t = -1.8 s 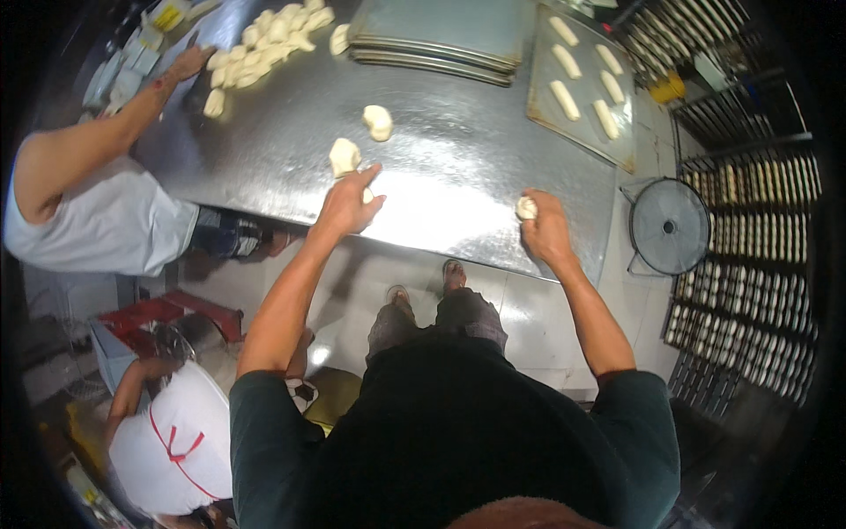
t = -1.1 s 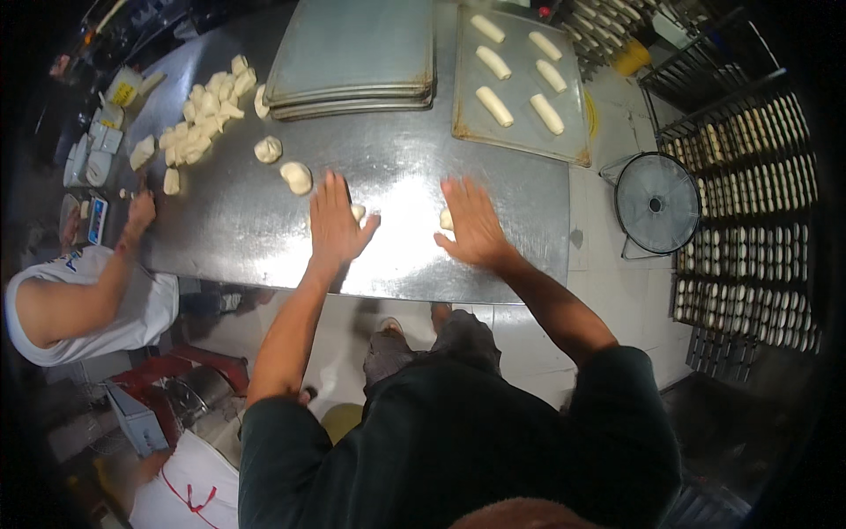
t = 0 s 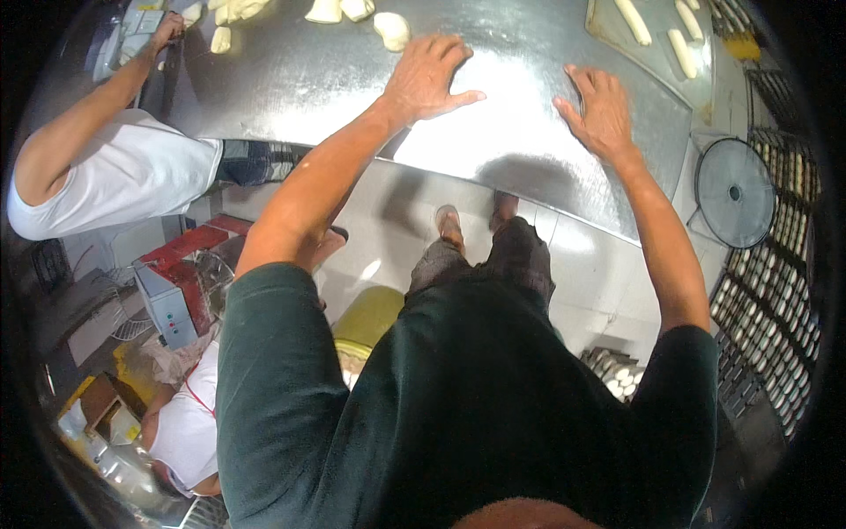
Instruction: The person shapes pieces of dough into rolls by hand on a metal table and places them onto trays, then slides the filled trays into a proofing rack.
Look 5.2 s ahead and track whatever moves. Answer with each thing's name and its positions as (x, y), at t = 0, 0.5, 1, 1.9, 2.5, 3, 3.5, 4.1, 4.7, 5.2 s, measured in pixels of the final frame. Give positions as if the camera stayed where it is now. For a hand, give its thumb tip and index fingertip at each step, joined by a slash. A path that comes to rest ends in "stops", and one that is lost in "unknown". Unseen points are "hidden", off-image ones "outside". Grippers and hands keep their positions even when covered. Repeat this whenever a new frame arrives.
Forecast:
dough piece: (426, 90) (416, 97) (421, 94) (420, 109) (422, 89) (421, 113) (428, 85) (423, 131) (368, 91) outside
dough piece: (599, 122) (594, 135) (595, 139) (603, 145) (604, 120) (592, 133) (574, 111) (571, 153) outside outside
left hand: (480, 105)/(465, 55) (467, 100)/(460, 70) (460, 84)/(443, 73) (448, 110)/(429, 100) (447, 104)/(428, 95) (446, 115)/(424, 94) (457, 72)/(430, 23) (447, 131)/(438, 78) (369, 107)/(363, 76) outside
right hand: (562, 105)/(575, 74) (561, 117)/(575, 84) (570, 94)/(582, 98) (566, 122)/(585, 124) (565, 108)/(584, 106) (560, 129)/(577, 117) (535, 99)/(556, 55) (568, 161)/(564, 118) outside outside

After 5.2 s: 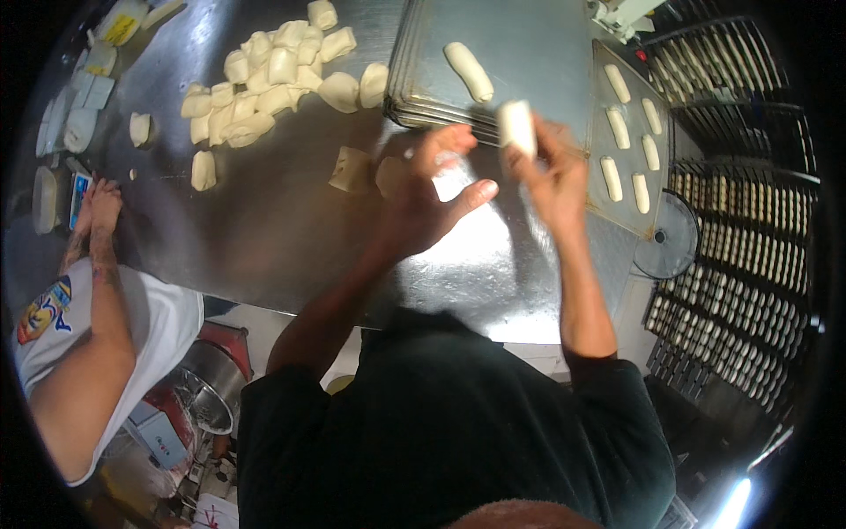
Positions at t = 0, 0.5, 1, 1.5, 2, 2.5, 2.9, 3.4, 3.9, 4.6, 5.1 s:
dough piece: (516, 131) (555, 97) stops
dough piece: (426, 219) (423, 218) (548, 289) (541, 270) (557, 273) (555, 284) (556, 278) (552, 279) (553, 266) (550, 285) (550, 296)
dough piece: (350, 169) (357, 167) (437, 277) (452, 268) (432, 246) (431, 253) (424, 255) (438, 257) (439, 248) (430, 283) (433, 298)
left hand: (485, 191)/(462, 134) (374, 173)/(359, 157) (447, 273)/(436, 238) (451, 278)/(443, 230) (443, 259)/(433, 240) (480, 235)/(458, 198) (470, 257)/(458, 212) (468, 238)/(463, 221) (460, 246)/(443, 239) (460, 270)/(452, 247) (465, 275)/(449, 265)
right hand: (510, 156)/(524, 117) (411, 236)/(429, 196) (535, 300)/(549, 263) (543, 280)/(543, 244) (552, 265)/(572, 238) (528, 250)/(540, 222) (529, 259)/(542, 229) (535, 244)/(541, 230) (536, 256)/(546, 255) (536, 275)/(552, 257) (536, 294)/(551, 278)

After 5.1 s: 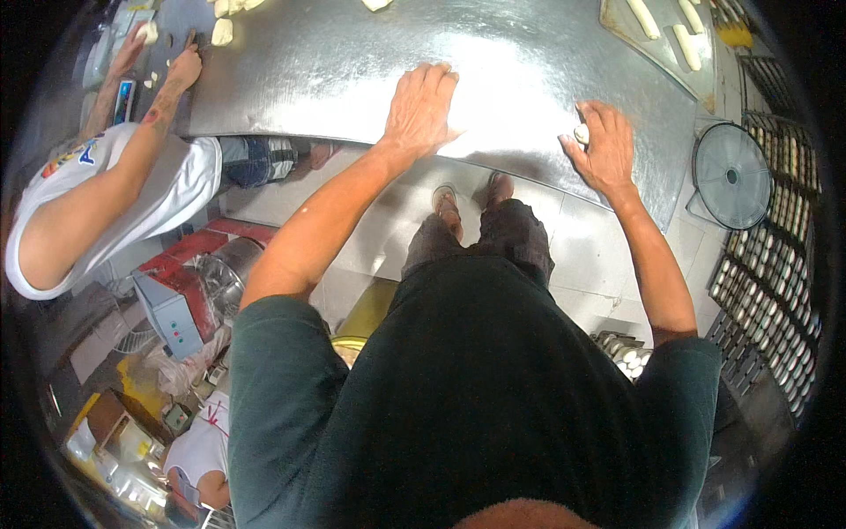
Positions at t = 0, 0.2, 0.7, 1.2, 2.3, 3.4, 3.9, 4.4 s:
dough piece: (586, 134) (589, 125) (587, 145) (584, 137) (576, 135) outside stops
dough piece: (377, 3) (377, 3) (377, 3) (377, 3) (377, 3) (377, 3) (404, 29) (427, 71)
dough piece: (428, 111) (443, 91) (427, 121) (449, 95) (460, 106) hidden outside outside
left hand: (471, 93)/(450, 80) (466, 94)/(447, 83) (465, 111)/(449, 65) (487, 90)/(453, 39) (455, 125)/(466, 85) outside (393, 17)/(390, 6) (424, 72)/(421, 47)
right hand: (566, 126)/(586, 112) (565, 119)/(583, 117) (552, 139)/(570, 95) (547, 142)/(569, 96) (588, 150)/(581, 131) outside outside outside

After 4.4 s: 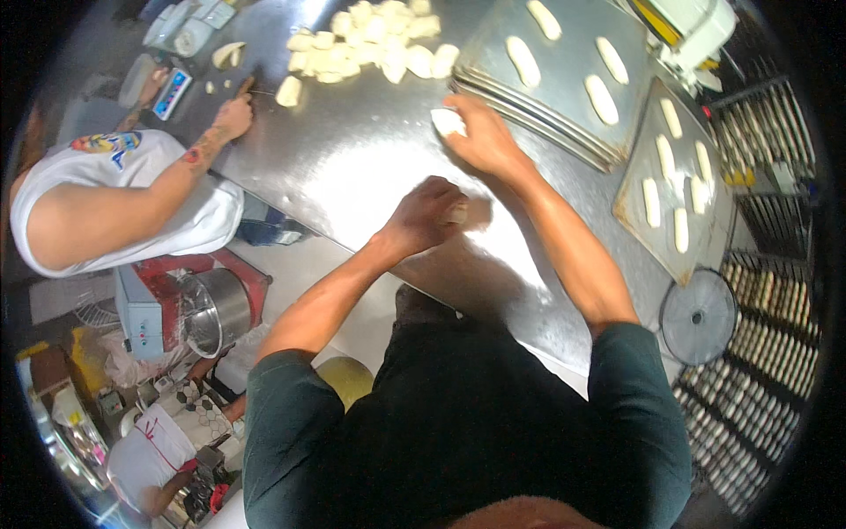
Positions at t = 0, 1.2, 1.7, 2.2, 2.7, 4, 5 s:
dough piece: (448, 123) (560, 273) (579, 285) (572, 282) (574, 288) (565, 285) (563, 295)
left hand: (456, 220)/(461, 198) (451, 236)/(462, 197) (475, 202)/(477, 174) (500, 235)/(495, 189) (496, 234)/(478, 187) (477, 224)/(462, 214) (470, 246)/(454, 228)
right hand: (453, 131)/(450, 104) (568, 289)/(574, 257) (572, 251)/(597, 228) (547, 258)/(564, 227) (550, 267)/(570, 241) (548, 262)/(563, 262) (544, 277)/(563, 281)

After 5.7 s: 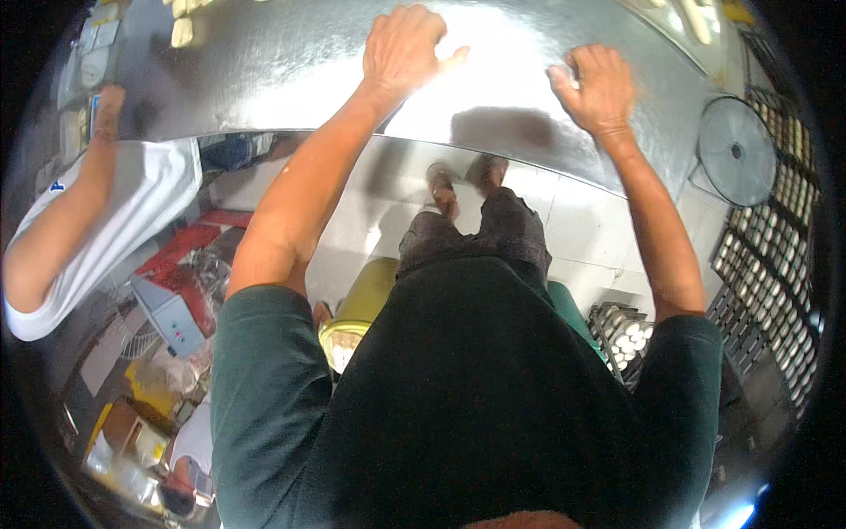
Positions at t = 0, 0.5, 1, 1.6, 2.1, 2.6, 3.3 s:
dough piece: (416, 50) (423, 66) (430, 83) (443, 96) (413, 44) outside hidden
dough piece: (588, 85) (591, 60) (586, 128) (586, 99) hidden hidden hidden
left hand: (458, 58)/(433, 41) (468, 9)/outside (458, 67)/(431, 28) (431, 119)/(438, 71) (403, 58)/(406, 15) unknown
right hand: (553, 74)/(573, 65) (544, 71)/(573, 19) (550, 114)/(561, 76) (587, 124)/(579, 95) unknown

